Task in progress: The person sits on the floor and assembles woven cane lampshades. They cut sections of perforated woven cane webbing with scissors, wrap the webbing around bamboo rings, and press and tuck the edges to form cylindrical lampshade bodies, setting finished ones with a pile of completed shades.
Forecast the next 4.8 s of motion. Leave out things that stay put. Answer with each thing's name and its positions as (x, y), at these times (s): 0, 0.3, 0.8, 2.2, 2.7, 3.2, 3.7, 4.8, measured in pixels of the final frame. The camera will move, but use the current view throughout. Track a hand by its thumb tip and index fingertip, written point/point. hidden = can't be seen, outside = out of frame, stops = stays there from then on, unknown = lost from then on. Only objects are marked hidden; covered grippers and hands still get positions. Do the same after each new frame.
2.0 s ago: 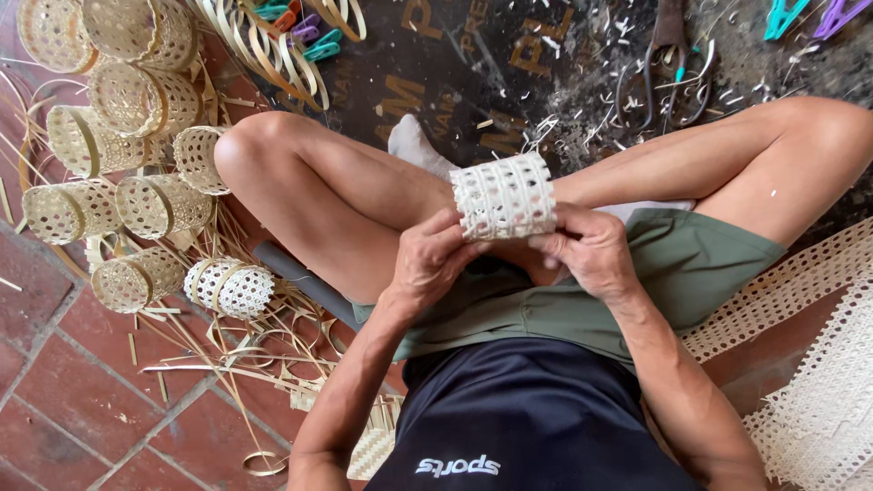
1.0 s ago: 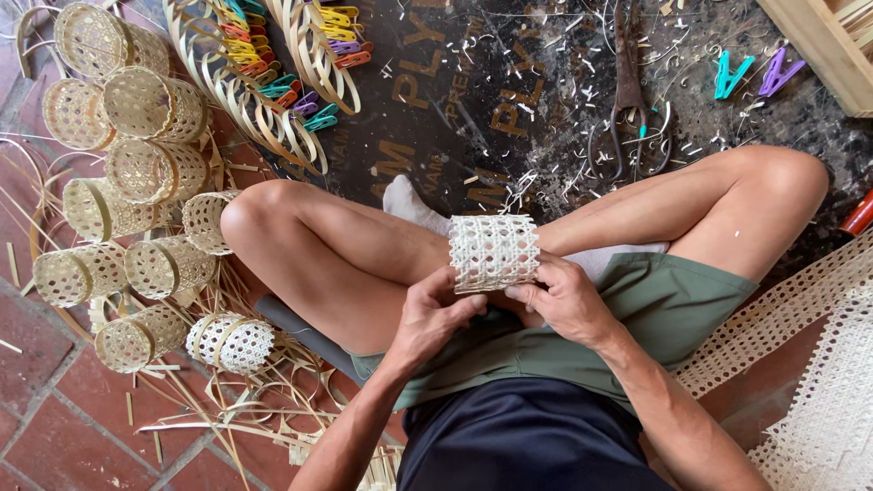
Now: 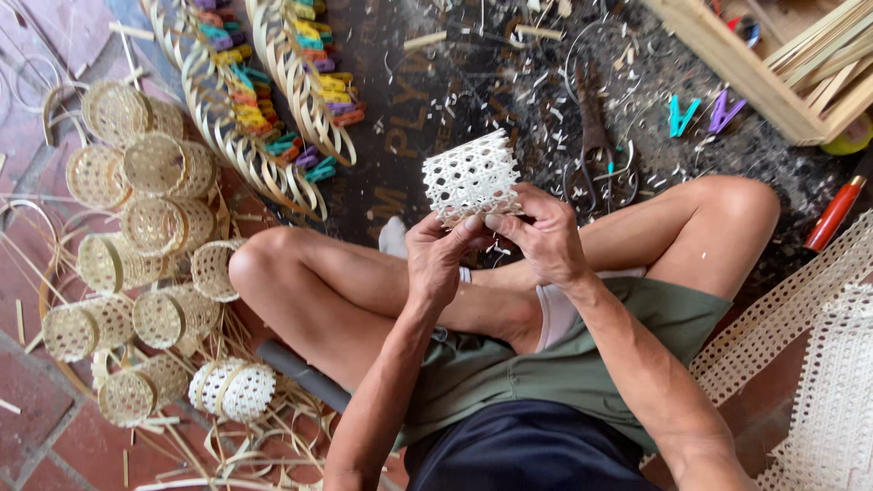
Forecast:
white woven cane webbing cylinder: (471, 179) (500, 158) (493, 204) (494, 193) (499, 192) (492, 186) (497, 191) (506, 189)
thin bamboo ring: hidden hidden hidden hidden hidden (536, 0) (563, 78) (511, 175)
left hand: (473, 225)/(476, 218) (483, 226)/(437, 191) (507, 252)/(462, 168) (513, 236)/(470, 163) (516, 236)/(474, 161) (513, 226)/(472, 155) (516, 219)/(474, 153) (525, 233)/(468, 150)
right hand: (489, 222)/(488, 209) (499, 199)/(511, 189) (496, 238)/(505, 226) outside outside outside (611, 56)/(596, 29) (542, 164)/(536, 140)

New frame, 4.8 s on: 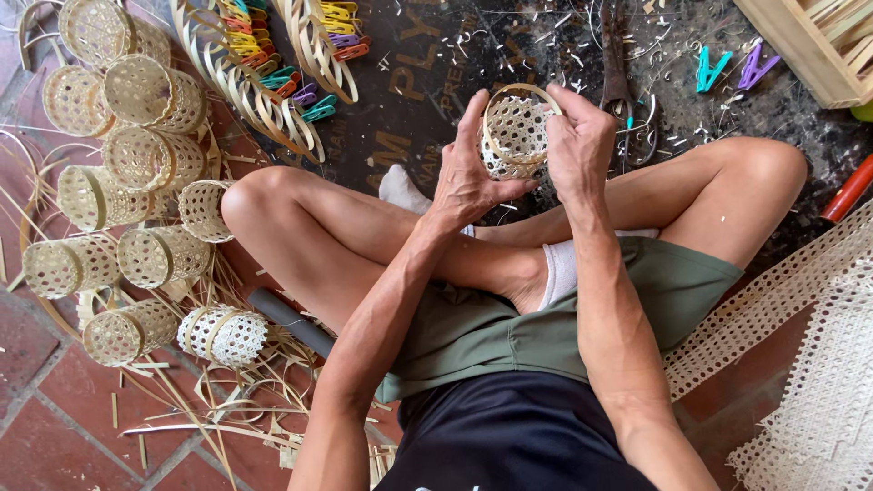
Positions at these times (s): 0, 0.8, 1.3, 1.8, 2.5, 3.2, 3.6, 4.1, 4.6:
white woven cane webbing cylinder: (517, 136) (536, 147) (534, 160) (544, 191) (501, 121) (509, 134) (490, 145) (482, 130) (496, 143)
thin bamboo ring: (522, 124) (536, 145) (534, 160) (544, 191) (459, 110) (479, 150) (490, 170) (484, 157) (493, 172)
thin bamboo ring: hidden hidden hidden hidden hidden hidden hidden outside (541, 93)
left hand: (533, 186)/(480, 91) (532, 197)/(508, 120) (533, 203)/(500, 129) (547, 241)/(486, 139) (481, 160)/(483, 114) (526, 194)/(471, 52) (506, 177)/(441, 76) (501, 164)/(436, 73) (512, 174)/(465, 82)
right hand: (557, 113)/(552, 86) (574, 122)/(579, 111) (588, 125)/(564, 112) (609, 130)/(564, 124) (523, 170)/(519, 176) (522, 175)/(527, 165) outside outside (581, 106)/(572, 77)

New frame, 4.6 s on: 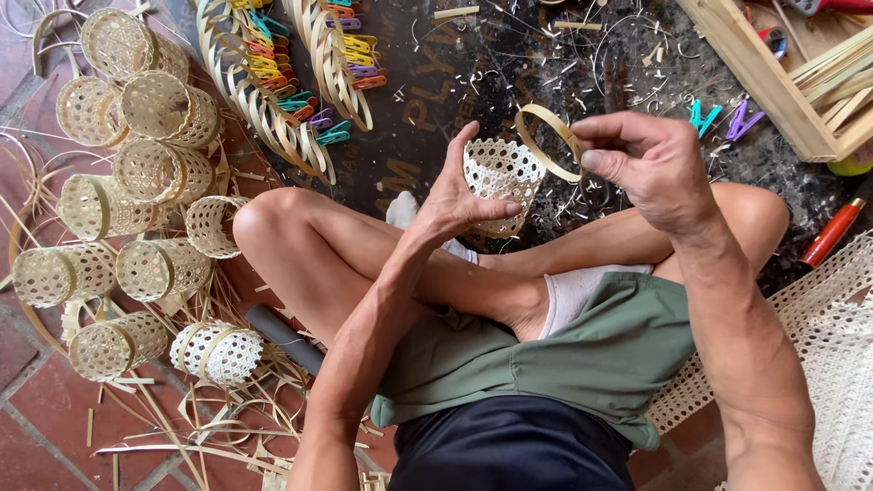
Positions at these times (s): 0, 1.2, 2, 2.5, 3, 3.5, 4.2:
white woven cane webbing cylinder: (502, 181) (523, 169) (534, 118) (537, 121) (533, 124) (531, 129) (528, 133)
thin bamboo ring: (498, 209) (520, 180) (531, 131) (533, 136) (531, 139) (527, 145) (525, 144)
thin bamboo ring: (550, 142) (526, 164) (534, 124) (537, 128) (533, 131) stops
left hand: (517, 212)/(475, 123) (532, 214)/(497, 125) (508, 126)/(498, 97) (511, 119)/(507, 104) (513, 125)/(509, 108) (510, 125)/(506, 120) (517, 92)/(530, 80)
right hand: (586, 157)/(579, 131) (560, 162)/(556, 134) (566, 105)/(574, 77) (567, 105)/(570, 95) (555, 98)/(559, 90) (548, 101)/(552, 91) (548, 100)/(548, 96)

